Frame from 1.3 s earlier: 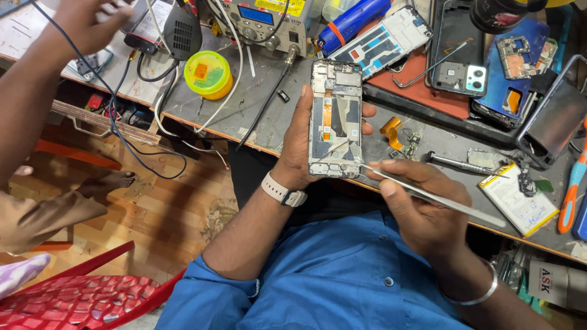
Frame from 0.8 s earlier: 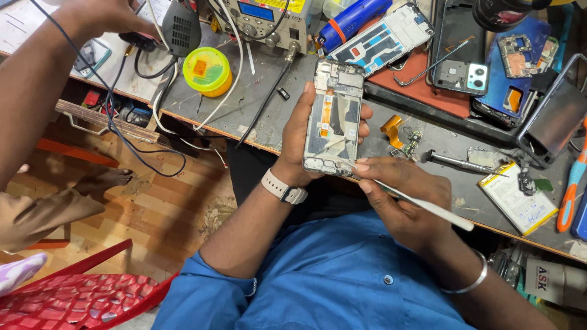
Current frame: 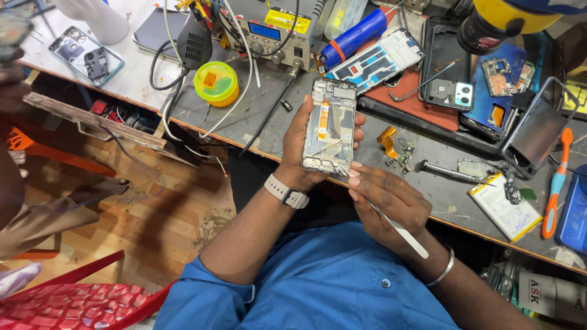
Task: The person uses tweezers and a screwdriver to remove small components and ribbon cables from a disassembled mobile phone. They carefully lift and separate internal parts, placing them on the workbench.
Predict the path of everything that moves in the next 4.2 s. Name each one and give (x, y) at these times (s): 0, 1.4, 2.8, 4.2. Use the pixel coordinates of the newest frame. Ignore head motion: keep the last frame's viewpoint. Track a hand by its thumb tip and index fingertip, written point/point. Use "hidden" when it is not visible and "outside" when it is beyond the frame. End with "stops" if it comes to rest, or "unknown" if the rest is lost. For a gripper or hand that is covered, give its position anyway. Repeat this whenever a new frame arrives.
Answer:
metal tweezers: (389, 220) (388, 216) (401, 213) (460, 177)
right hand: (351, 188)/(354, 178) (351, 189)/(356, 174) (360, 185)/(367, 165) (425, 159)/(418, 151)

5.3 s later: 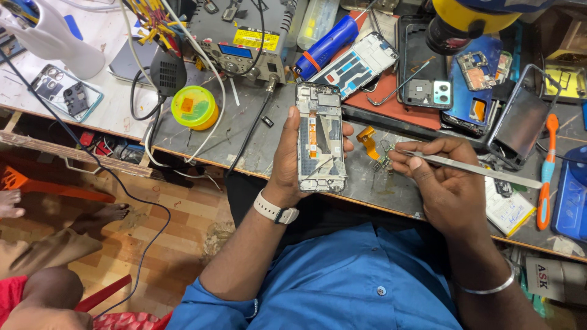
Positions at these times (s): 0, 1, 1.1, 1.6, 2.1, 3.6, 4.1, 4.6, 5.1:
grey disassembled phone chassis: (320, 138) (326, 146) (326, 146) (324, 143) (322, 143) (320, 145) (328, 152) (335, 140) (331, 138)
metal tweezers: (468, 168) (475, 184) (476, 185) (473, 188) (464, 198) (525, 253) (435, 210) (429, 213) (428, 214)
left hand: (288, 108)/(336, 110) (295, 116)/(354, 133) (294, 116)/(352, 132) (294, 112)/(350, 133) (291, 116)/(345, 125) (289, 117)/(345, 130) (316, 133)/(335, 105) (320, 133)/(324, 103) (317, 126)/(318, 102)
right hand: (417, 159)/(424, 148) (418, 171)/(429, 157) (418, 171)/(429, 158) (416, 172)/(426, 160) (411, 177)/(414, 168) (497, 276)/(455, 236) (399, 217)/(397, 186) (384, 207)/(391, 185) (386, 201)/(393, 183)

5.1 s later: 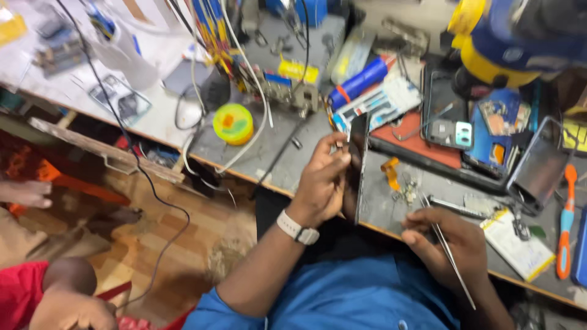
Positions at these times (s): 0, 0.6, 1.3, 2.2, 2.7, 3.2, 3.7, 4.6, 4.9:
grey disassembled phone chassis: (356, 167) (326, 167) (240, 142) (144, 114) (148, 121) stops
metal tweezers: (448, 252) (449, 255) (453, 255) (467, 269) (464, 265) (461, 265) (464, 263) (446, 268) (446, 263)
left hand: (344, 155)/(347, 133) (305, 146)/(357, 136) (221, 140)/(227, 139) (146, 109)/(139, 105) (248, 157)/(244, 151) (393, 208)/(397, 197) (404, 205)/(401, 199) (382, 220)/(378, 211) (378, 219)/(374, 209)
right hand: (406, 234)/(413, 217) (404, 235)/(413, 221) (409, 232)/(418, 219) (431, 236)/(435, 230) (429, 234)/(434, 227) (426, 232)/(432, 227) (432, 228)/(439, 227) (414, 235)/(420, 229) (414, 234)/(420, 227)

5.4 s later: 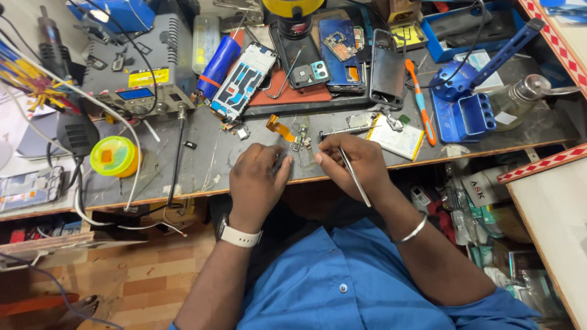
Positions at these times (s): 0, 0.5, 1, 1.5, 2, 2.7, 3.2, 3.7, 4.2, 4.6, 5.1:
metal tweezers: (350, 171) (408, 146) (407, 136) (413, 130) (363, 158) (382, 153) (381, 152) (356, 165) (372, 166) (368, 158) (371, 157)
black phone speaker module: (394, 123) (394, 121) (399, 118) (404, 115) (409, 112) stops
small black rectangular component: (190, 145) (190, 145) (190, 145) (190, 145) (190, 145) (182, 138) (175, 136) (175, 136) (175, 136) hidden hidden
left hand: (290, 159)/(281, 152) (286, 152)/(278, 142) (285, 152)/(276, 143) (286, 151)/(279, 141) (282, 152)/(272, 142) (190, 139)/(173, 130) (249, 144)/(235, 131) (267, 130)/(260, 126) (267, 138)/(263, 130) (229, 104)/(203, 92) (239, 113)/(196, 92)
right hand: (319, 157)/(323, 149) (388, 123)/(402, 113) (393, 119)/(403, 108) (393, 115)/(407, 111) (330, 148)/(335, 141) (346, 144)/(348, 139) (345, 144)/(347, 141) (327, 154)/(334, 150) (339, 149)/(346, 145) (334, 153)/(338, 148) (339, 154)/(342, 149)

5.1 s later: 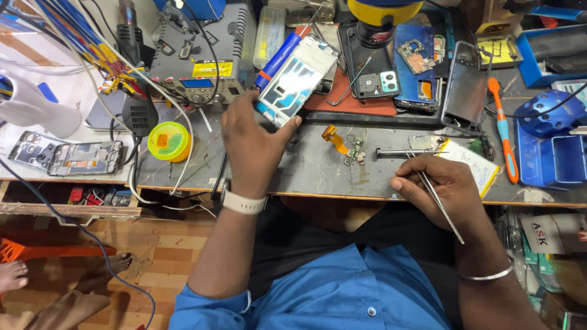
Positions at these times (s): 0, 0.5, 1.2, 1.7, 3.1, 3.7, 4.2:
metal tweezers: (434, 195) (383, 212) (375, 193) (349, 212) (366, 197) (352, 209) (372, 187)
white phone frame with blue and black strips: (296, 82) (324, 152) (273, 112) (274, 117) (290, 128) (294, 129) (290, 124)
left hand: (296, 123)/(256, 96) (324, 202)/(272, 166) (287, 145)/(284, 128) (286, 150)/(286, 132) (289, 160)/(293, 145) (292, 159)/(296, 146) (293, 157)/(295, 147)
right hand: (396, 184)/(400, 178) (351, 199)/(353, 183) (342, 167)/(341, 151) (322, 194)/(326, 185) (327, 181)/(330, 173) (319, 190)/(321, 181) (331, 179)/(337, 166)

